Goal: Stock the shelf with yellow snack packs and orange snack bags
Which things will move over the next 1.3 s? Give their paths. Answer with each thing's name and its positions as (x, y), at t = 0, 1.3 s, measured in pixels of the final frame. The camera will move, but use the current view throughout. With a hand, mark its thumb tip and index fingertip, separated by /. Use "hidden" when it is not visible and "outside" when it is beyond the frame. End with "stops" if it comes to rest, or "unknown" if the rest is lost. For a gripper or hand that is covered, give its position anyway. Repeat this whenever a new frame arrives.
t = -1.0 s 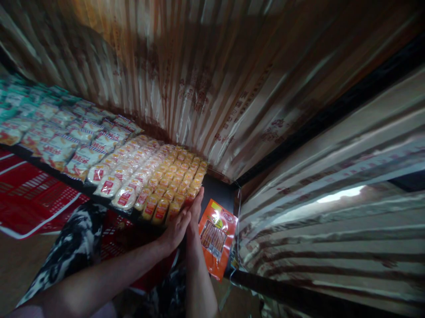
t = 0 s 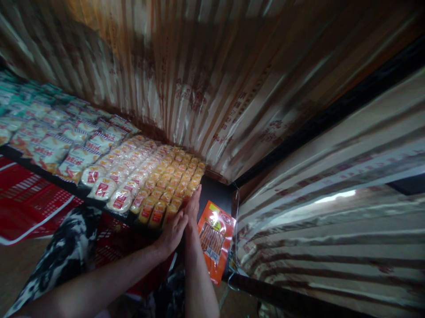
left hand: (188, 214)/(190, 209) (181, 244)/(183, 252)
right hand: (197, 193)/(200, 186) (191, 231)/(191, 219)

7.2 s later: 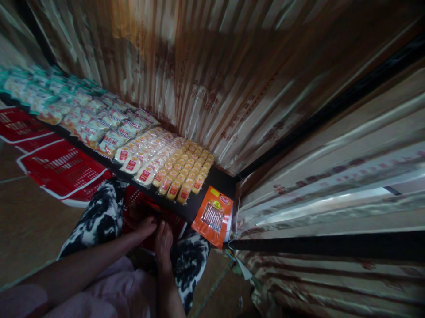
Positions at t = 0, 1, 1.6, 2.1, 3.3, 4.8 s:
yellow snack pack with red label: hidden (160, 219) (161, 221) (164, 221) (171, 226) (184, 220)
left hand: (160, 226)/(160, 226) (160, 212)/(161, 213) (163, 210)/(160, 212) (162, 211)/(164, 211) (173, 217)/(172, 215) (181, 225)/(180, 223)
right hand: (163, 222)/(158, 225) (170, 221)/(166, 217) (166, 224)/(163, 223) (168, 224)/(166, 225) (174, 230)/(173, 231) (187, 227)/(189, 219)

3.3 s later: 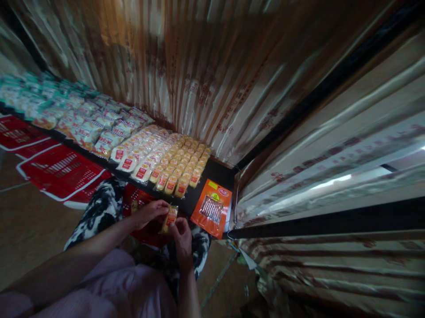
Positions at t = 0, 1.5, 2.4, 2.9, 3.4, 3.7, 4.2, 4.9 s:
yellow snack pack with red label: (170, 219) (182, 213) (185, 211) (180, 215) (181, 213) (183, 212) (185, 207) (185, 206)
left hand: (170, 210)/(170, 209) (179, 217)/(179, 216) (185, 217)/(184, 215) (178, 217)/(181, 220) unknown
right hand: (173, 223)/(172, 224) (185, 220)/(187, 212) (187, 220)/(190, 211) (186, 221)/(187, 211) (187, 219)/(186, 213) (189, 218)/(188, 211) (188, 216)/(188, 208) (186, 214)/(187, 209)

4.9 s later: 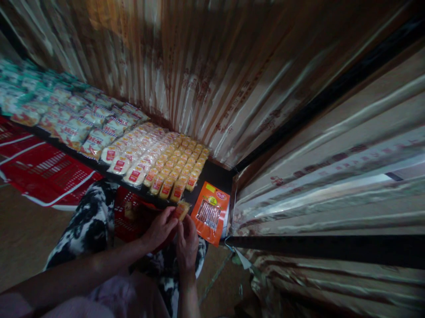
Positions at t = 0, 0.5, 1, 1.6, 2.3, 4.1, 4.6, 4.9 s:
yellow snack pack with red label: (181, 212) (185, 211) (186, 209) (188, 205) (191, 197) (193, 187) stops
left hand: (176, 219)/(178, 211) (178, 221)/(180, 210) (175, 219)/(181, 210) (177, 222)/(182, 208) (179, 220)/(186, 205) (184, 211)/(191, 199) (186, 209)/(192, 198) (187, 209)/(192, 197)
right hand: (181, 222)/(183, 215) (183, 221)/(183, 215) (184, 218)/(183, 214) (189, 214)/(188, 208) (191, 205)/(190, 200) (193, 195)/(194, 189) unknown

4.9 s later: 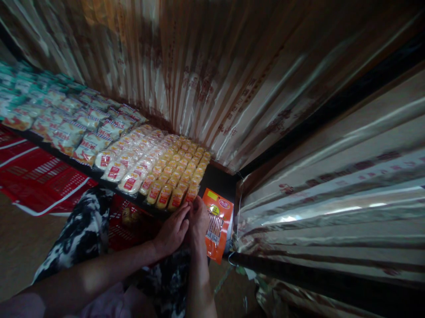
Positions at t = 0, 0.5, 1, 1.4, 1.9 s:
left hand: (186, 221)/(192, 207) (185, 219)/(191, 206) (185, 220)/(191, 206) (185, 222)/(192, 210) (178, 235)/(186, 225)

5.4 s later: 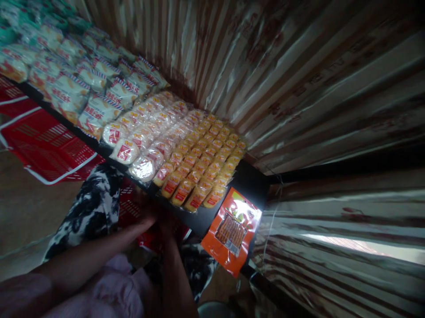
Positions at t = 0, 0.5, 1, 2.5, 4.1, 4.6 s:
yellow snack pack with red label: hidden hidden (162, 231) (154, 233) (189, 229) (194, 228)

